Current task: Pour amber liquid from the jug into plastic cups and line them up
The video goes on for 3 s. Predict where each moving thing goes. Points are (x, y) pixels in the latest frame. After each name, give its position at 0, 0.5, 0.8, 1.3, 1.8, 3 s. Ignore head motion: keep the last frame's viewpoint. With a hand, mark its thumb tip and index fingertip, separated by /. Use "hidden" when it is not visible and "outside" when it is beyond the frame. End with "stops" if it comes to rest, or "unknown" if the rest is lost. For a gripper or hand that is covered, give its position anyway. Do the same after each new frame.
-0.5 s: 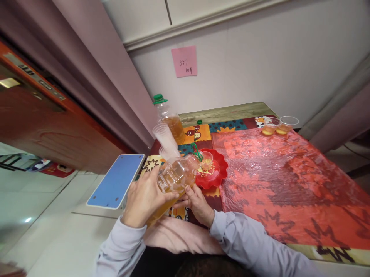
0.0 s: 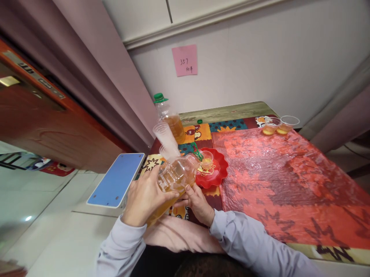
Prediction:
open clear jug with green handle: (172, 181) (171, 181) (171, 181) (171, 181) (171, 181) (145, 181)
left hand: (175, 189)/(165, 166) (175, 189)/(163, 166) (174, 189)/(164, 166) (174, 189)/(164, 167) (174, 190)/(165, 167) (156, 188)/(132, 180)
right hand: (185, 185)/(179, 181) (185, 185)/(179, 181) (185, 185)/(179, 182) (185, 185)/(179, 182) (185, 185)/(178, 182) (177, 195)/(176, 199)

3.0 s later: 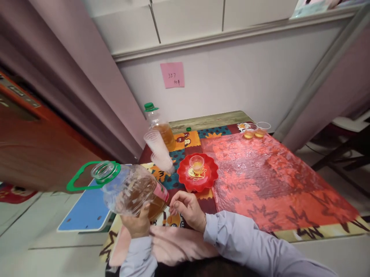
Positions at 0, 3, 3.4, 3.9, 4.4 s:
left hand: (148, 199)/(120, 193) (149, 202)/(121, 196) (150, 205)/(125, 195) (152, 207)/(124, 196) (151, 208)/(124, 196)
right hand: (172, 201)/(171, 207) (241, 101)/(244, 101) (181, 154)/(180, 153) (163, 162)/(165, 165) (166, 163)/(165, 164)

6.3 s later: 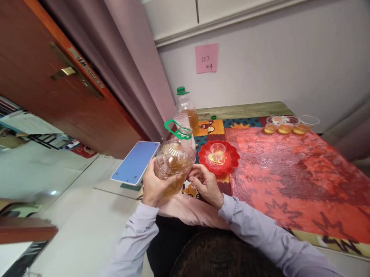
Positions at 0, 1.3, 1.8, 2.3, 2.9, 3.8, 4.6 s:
open clear jug with green handle: (174, 161) (161, 169) (161, 169) (161, 169) (160, 171) (173, 158) (180, 162)
pink towel: (194, 212) (233, 231) (240, 207) (240, 208) (254, 177) stops
left hand: (180, 174)/(163, 158) (194, 215)/(189, 209) (211, 201)/(211, 188) (215, 202)/(219, 194) (172, 195)/(139, 180) (179, 173)/(158, 149) unknown
right hand: (188, 178)/(190, 168) (329, 274)/(328, 253) (342, 207)/(350, 197) (345, 207)/(350, 204) (171, 186)/(175, 155) (179, 175)/(184, 151) (188, 174)/(187, 156)

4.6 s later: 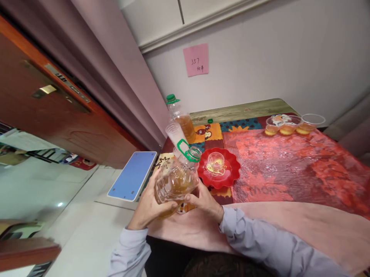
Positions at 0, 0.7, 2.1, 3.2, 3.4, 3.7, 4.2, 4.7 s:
right hand: (184, 199)/(183, 173) (187, 197)/(180, 184) (193, 189)/(184, 182) stops

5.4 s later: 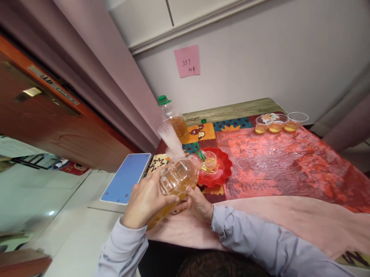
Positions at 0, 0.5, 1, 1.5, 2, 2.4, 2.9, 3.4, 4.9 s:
open clear jug with green handle: (175, 183) (175, 183) (175, 182) (175, 183) (175, 182) (155, 177) (156, 179) (158, 178) (152, 177)
clear plastic cup: (209, 162) (209, 162) (209, 162) (209, 162) (209, 162) (209, 162) (209, 162) (209, 163) (245, 123)
left hand: (174, 194)/(167, 167) (174, 193)/(168, 166) (175, 193)/(167, 166) (174, 194)/(167, 166) (177, 193)/(167, 166) (160, 190)/(144, 173) (166, 190)/(160, 181) (168, 190)/(164, 183) (164, 186)/(160, 187)
right hand: (185, 187)/(178, 181) (185, 186)/(178, 181) (186, 187)/(179, 180) (186, 187)/(178, 181) (185, 188)/(180, 180) (172, 208)/(177, 177) (177, 197)/(177, 176) (194, 162)/(195, 155) (240, 122)/(248, 118)

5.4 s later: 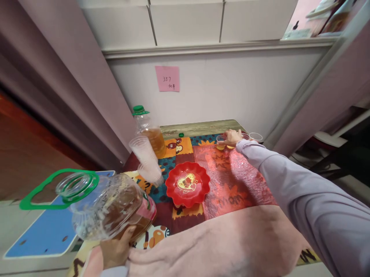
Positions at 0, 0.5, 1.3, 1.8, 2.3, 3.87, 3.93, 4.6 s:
open clear jug with green handle: (113, 209) (119, 205) (130, 201) (128, 202) (127, 201) (140, 209) (141, 209) (148, 206)
clear plastic cup: hidden hidden (152, 182) (145, 179) (188, 180) stops
left hand: (130, 219)/(126, 218) (135, 221)/(128, 220) (138, 225)/(121, 212) (138, 226)/(120, 212) (138, 222)/(124, 209) unknown
right hand: (218, 142)/(225, 140) (218, 131)/(220, 123) (152, 175)/(154, 176) (151, 165)/(154, 166) (192, 181)/(193, 182) (152, 220)/(150, 200) (154, 219)/(151, 200) (157, 214)/(152, 201)

